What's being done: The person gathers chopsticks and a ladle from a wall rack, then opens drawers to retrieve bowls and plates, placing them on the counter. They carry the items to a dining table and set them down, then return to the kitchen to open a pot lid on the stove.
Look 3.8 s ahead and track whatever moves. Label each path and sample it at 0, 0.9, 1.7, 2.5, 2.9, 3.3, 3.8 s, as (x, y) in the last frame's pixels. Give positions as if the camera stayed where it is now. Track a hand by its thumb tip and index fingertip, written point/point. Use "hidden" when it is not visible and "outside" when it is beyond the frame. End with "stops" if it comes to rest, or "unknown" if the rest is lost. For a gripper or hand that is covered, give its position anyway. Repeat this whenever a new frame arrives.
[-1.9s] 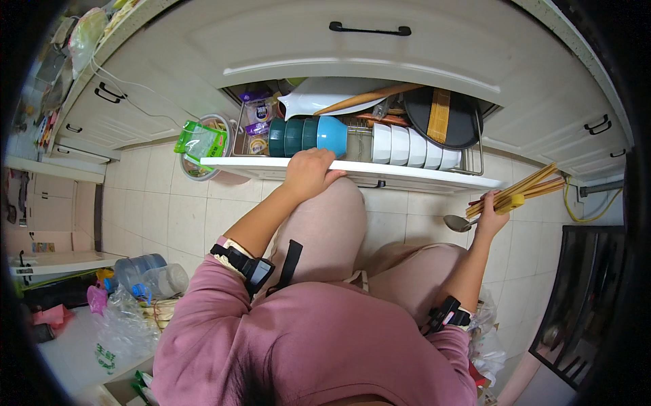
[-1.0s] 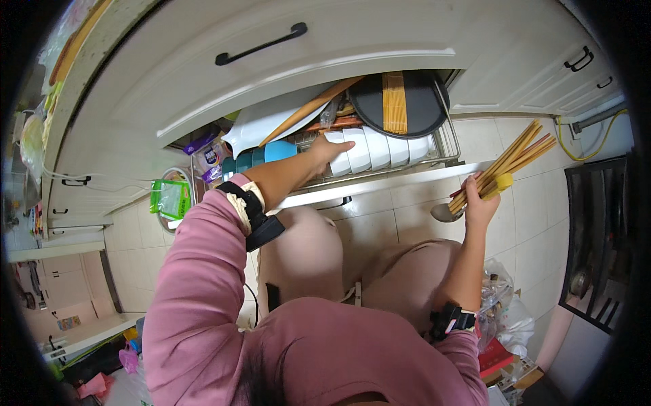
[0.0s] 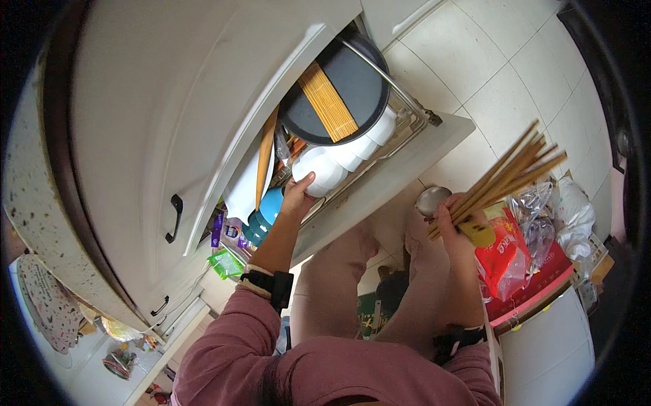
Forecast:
bundle of wooden chopsticks: (500, 181) (483, 154) (491, 227) (482, 138) (479, 138) (482, 138) (473, 130)
metal ladle with yellow handle: (455, 217) (442, 195) (447, 238) (454, 187) (456, 186) (459, 186) (458, 177)
white ceramic bowl: (313, 173) (312, 174) (315, 178) (313, 183) (317, 181) (318, 182) (295, 212)
left hand: (313, 175)/(312, 163) (319, 178)/(316, 165) (314, 181)/(315, 168) (301, 187)/(293, 183) (318, 180)/(319, 177) (313, 188)/(315, 183) (276, 245)/(265, 246)
right hand: (440, 207)/(448, 202) (426, 171)/(434, 169) (442, 214)/(450, 210) (437, 170)/(445, 173) (436, 169)/(444, 169) (437, 171)/(445, 171) (438, 173)/(448, 172)

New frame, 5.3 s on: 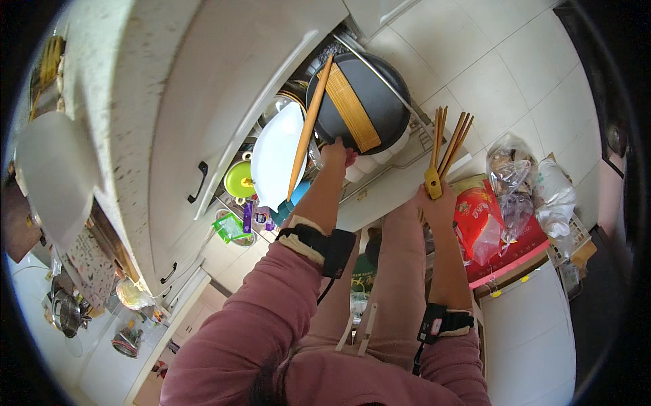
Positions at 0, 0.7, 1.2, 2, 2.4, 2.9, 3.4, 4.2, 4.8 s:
round black pan: (358, 104) (360, 107) (332, 125) (305, 134) (321, 101) stops
bamboo sushi mat: (352, 108) (351, 109) (323, 131) (297, 138) (320, 102) stops
white ceramic bowl: (355, 171) (355, 171) (355, 171) (355, 171) (355, 171) (357, 162) (351, 173) (342, 177) (259, 213)
left hand: (341, 139)/(343, 146) (331, 141)/(330, 144) (314, 164)/(316, 165) (281, 167)/(283, 170) (339, 185)/(333, 185) (357, 166)/(348, 164) (349, 169)/(342, 169) (346, 184)/(334, 174) (237, 368)/(216, 377)
right hand: (423, 187)/(430, 182) (421, 186)/(427, 180) (422, 184)/(429, 184) (421, 185)/(428, 180) (421, 185)/(428, 182) (421, 186)/(428, 182) (420, 187)/(427, 180) (421, 184)/(428, 180) (432, 199)/(441, 191)

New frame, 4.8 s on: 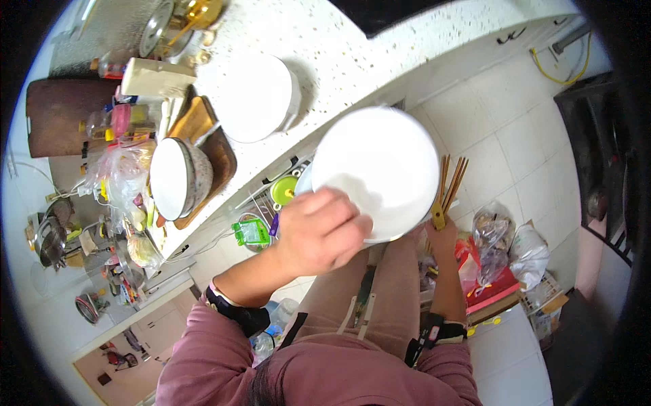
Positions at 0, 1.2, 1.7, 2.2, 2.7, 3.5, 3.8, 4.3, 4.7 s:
bundle of wooden chopsticks: (448, 189) (451, 209) (443, 214) (436, 211) (436, 210) (438, 208) (438, 205) (451, 200) (463, 200)
metal ladle with yellow handle: (437, 219) (439, 239) (430, 240) (422, 238) (424, 238) (427, 236) (428, 232) (440, 235) (447, 247)
white ceramic bowl: (374, 173) (251, 93) stops
pair of nested white bowls: (393, 187) (393, 187) (388, 192) (388, 197) (389, 194) (390, 196) (382, 204) (364, 244) (191, 180)
left hand: (358, 232)/(360, 222) (369, 222)/(362, 204) (388, 192)/(373, 186) (389, 186)/(386, 188) (384, 189)/(384, 191) (382, 200)/(384, 200) (372, 205)/(375, 205) (348, 257)/(347, 252) (177, 264)/(162, 251)
right hand: (431, 221)/(437, 218) (432, 238)/(438, 236) (422, 233)/(427, 232) (415, 232)/(420, 230) (417, 231)/(420, 230) (420, 229)/(423, 230) (421, 228)/(424, 228) (427, 231)/(431, 230) (428, 241)/(432, 240)

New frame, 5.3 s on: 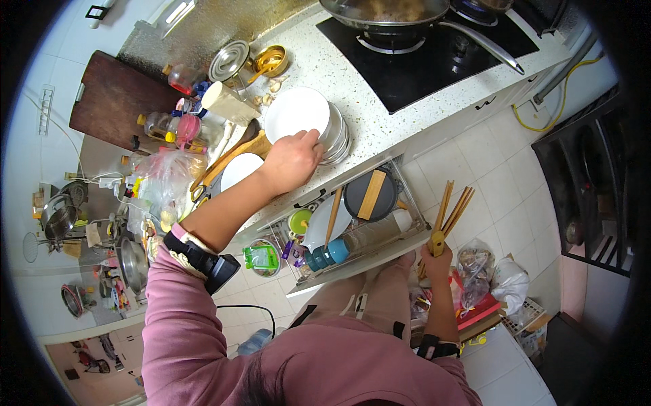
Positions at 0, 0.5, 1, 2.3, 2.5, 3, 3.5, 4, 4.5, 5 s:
bundle of wooden chopsticks: (447, 218) (442, 216) (446, 221) (432, 241) (428, 234) (415, 202) (424, 197) (456, 233) (481, 236) (446, 150)
metal ladle with yellow handle: (436, 249) (432, 246) (434, 253) (418, 259) (415, 252) (404, 220) (409, 220) (442, 266) (452, 281) (447, 210)
white pull-out drawer with wire rack: (363, 261) (363, 261) (363, 261) (387, 261) (375, 256) (351, 232) (338, 197) stops
pair of nested white bowls: (303, 120) (303, 118) (311, 124) (327, 138) stops
white ceramic bowl: (403, 219) (403, 219) (403, 219) (377, 246) (364, 259) (357, 263) (342, 257) (352, 261) (325, 120) (326, 120)
left hand: (315, 162)/(311, 157) (309, 160)/(310, 154) (309, 162)/(328, 139) (365, 248)/(368, 245) (352, 262)/(355, 258) (346, 269)/(348, 265) (336, 266)/(337, 262) (330, 284)/(336, 281) (310, 156)/(321, 151) (314, 157)/(325, 147)
right hand: (424, 246)/(428, 248) (421, 245)/(424, 243) (424, 249)/(427, 248) (413, 253)/(417, 254) (412, 246)/(416, 247) (398, 214)/(401, 213) (403, 212)/(407, 213) (430, 259)/(435, 259) (443, 264)/(447, 265) (427, 195)/(433, 194)

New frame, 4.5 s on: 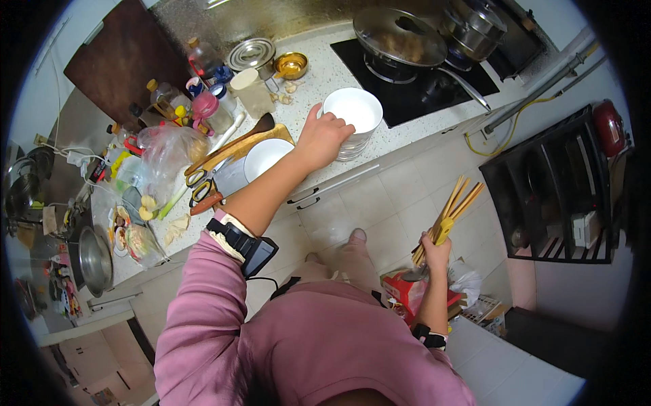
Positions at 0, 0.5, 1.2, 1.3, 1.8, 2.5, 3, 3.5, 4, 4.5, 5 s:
bundle of wooden chopsticks: (452, 211) (427, 148) (423, 141) (422, 143) (410, 166) (422, 168) (226, 224) (110, 286) (82, 317) (75, 334) (82, 361)
metal ladle with yellow handle: (432, 249) (427, 191) (428, 181) (427, 183) (417, 200) (430, 212) (259, 245) (131, 308) (95, 332) (85, 342) (85, 358)
white enamel bowl with dark rim: (269, 162) (269, 162) (273, 169) (274, 169) (265, 196) (258, 177) (197, 302) (167, 359) (133, 364) (113, 366) (104, 374)
left hand: (339, 138)/(348, 135) (337, 141)/(346, 135) (267, 180)/(263, 185) (273, 181)/(272, 183) (268, 215)/(265, 208) (262, 198)/(262, 195) (209, 315)/(209, 309) (176, 368)/(177, 364) (138, 369)/(141, 365) (115, 368)/(118, 365) (105, 374)/(108, 373)
right hand: (424, 235)/(427, 237) (412, 180)/(416, 180) (414, 173)/(416, 172) (413, 176)/(416, 175) (406, 198)/(410, 196) (410, 206)/(414, 203) (249, 256)/(250, 249) (126, 308)/(124, 304) (91, 331)/(91, 329) (85, 344)/(83, 342) (87, 363)/(87, 362)

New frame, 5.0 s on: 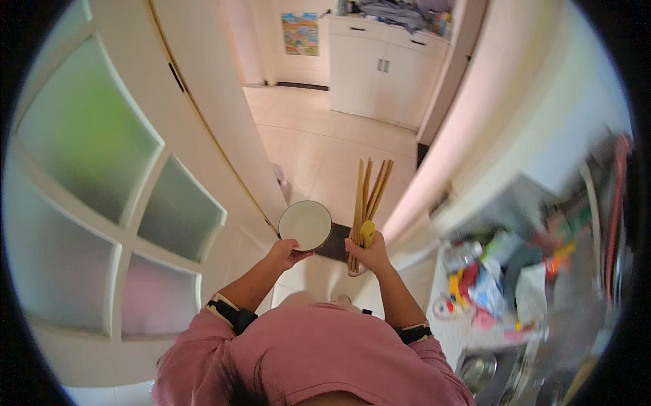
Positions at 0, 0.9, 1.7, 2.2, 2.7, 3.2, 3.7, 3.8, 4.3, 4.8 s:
bundle of wooden chopsticks: (365, 208) (341, 51) (256, 33) (218, 35) (204, 32) (202, 35) (210, 40) (210, 41) (206, 45) (203, 46)
metal ladle with yellow handle: (362, 250) (343, 63) (260, 37) (223, 37) (205, 35) (202, 37) (208, 41) stops
white enamel bowl with dark rim: (305, 225) (290, 85) (222, 73) (196, 75) (188, 56) (187, 53) (202, 50) stops
left hand: (300, 243)/(303, 239) (288, 93)/(290, 95) (223, 78)/(225, 81) (199, 79)/(201, 81) (188, 60)/(189, 61) (186, 56)/(186, 58) (200, 53)/(200, 54) (201, 52)/(202, 54) (202, 49)/(204, 52) (204, 46)/(204, 46)
right hand: (346, 242)/(351, 239) (336, 62)/(337, 62) (255, 39)/(256, 39) (219, 39)/(220, 39) (202, 36)/(203, 36) (200, 38)/(200, 39) (207, 42)/(207, 42) stops

